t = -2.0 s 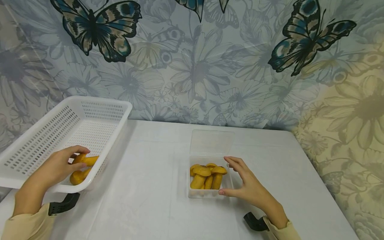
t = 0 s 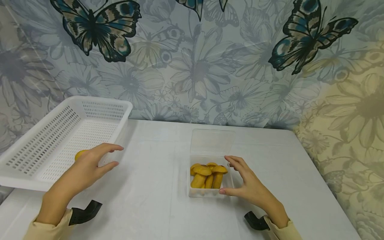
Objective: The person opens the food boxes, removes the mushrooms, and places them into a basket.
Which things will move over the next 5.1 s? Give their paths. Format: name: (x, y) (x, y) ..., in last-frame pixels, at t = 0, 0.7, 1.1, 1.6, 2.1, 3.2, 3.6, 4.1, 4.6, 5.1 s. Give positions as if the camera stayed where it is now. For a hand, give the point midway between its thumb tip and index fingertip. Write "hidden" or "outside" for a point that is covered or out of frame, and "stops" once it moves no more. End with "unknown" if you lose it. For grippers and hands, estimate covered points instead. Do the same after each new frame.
yellow mushroom: (200, 176) (200, 176) (200, 176) (200, 176) (200, 176) (203, 173) (203, 175) (201, 175) (201, 172) (193, 167)
left hand: (125, 157) (154, 165) (167, 163) (190, 163) (205, 168) (214, 174) (214, 177) (212, 174) (207, 169) (197, 168)

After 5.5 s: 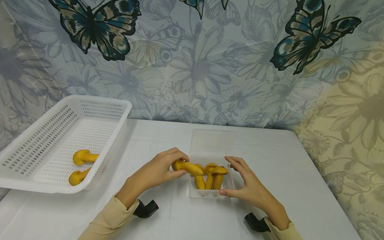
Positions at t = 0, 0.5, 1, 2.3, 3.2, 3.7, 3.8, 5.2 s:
yellow mushroom: (188, 167) (176, 158) (149, 141) (94, 137) (77, 154) (81, 163) stops
left hand: (192, 169) (180, 159) (152, 143) (99, 139) (79, 156) (82, 161) (82, 160) (114, 146)

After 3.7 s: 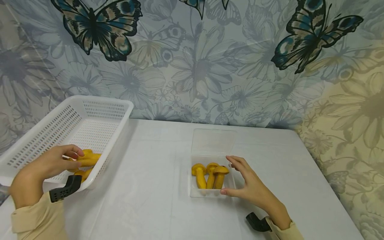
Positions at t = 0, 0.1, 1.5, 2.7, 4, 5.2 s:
left hand: (85, 161) (85, 160) (116, 146) (163, 156) (193, 164) (222, 171)

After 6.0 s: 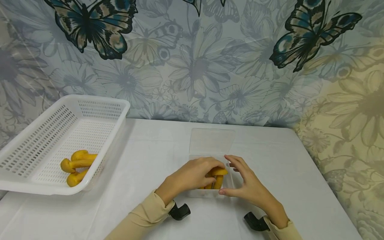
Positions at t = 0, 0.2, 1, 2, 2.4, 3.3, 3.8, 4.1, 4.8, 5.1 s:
yellow mushroom: (219, 177) (218, 177) (214, 179) (213, 175) (213, 173) (202, 160) (199, 157) (198, 155) (179, 151) (163, 148)
left hand: (226, 175) (226, 176) (223, 182) (219, 177) (219, 174) (207, 161) (203, 159) (203, 157) (184, 153) (168, 151)

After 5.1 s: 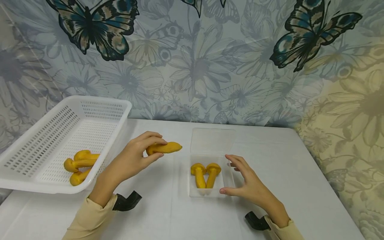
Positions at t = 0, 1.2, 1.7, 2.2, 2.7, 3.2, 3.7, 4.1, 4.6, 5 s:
yellow mushroom: (164, 148) (112, 144) (94, 146) (89, 148) (90, 151) stops
left hand: (169, 151) (116, 147) (99, 150) (94, 150) (98, 152) (98, 151) (97, 149) (110, 151) (137, 153) (154, 153)

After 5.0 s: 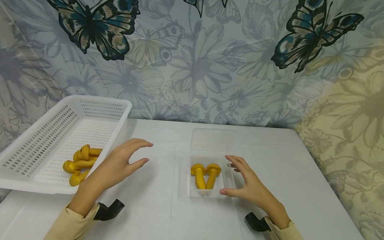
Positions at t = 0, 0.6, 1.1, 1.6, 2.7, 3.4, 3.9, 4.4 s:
left hand: (154, 153) (183, 156) (202, 161) (215, 169) (223, 172) (218, 179) (216, 180) (214, 175)

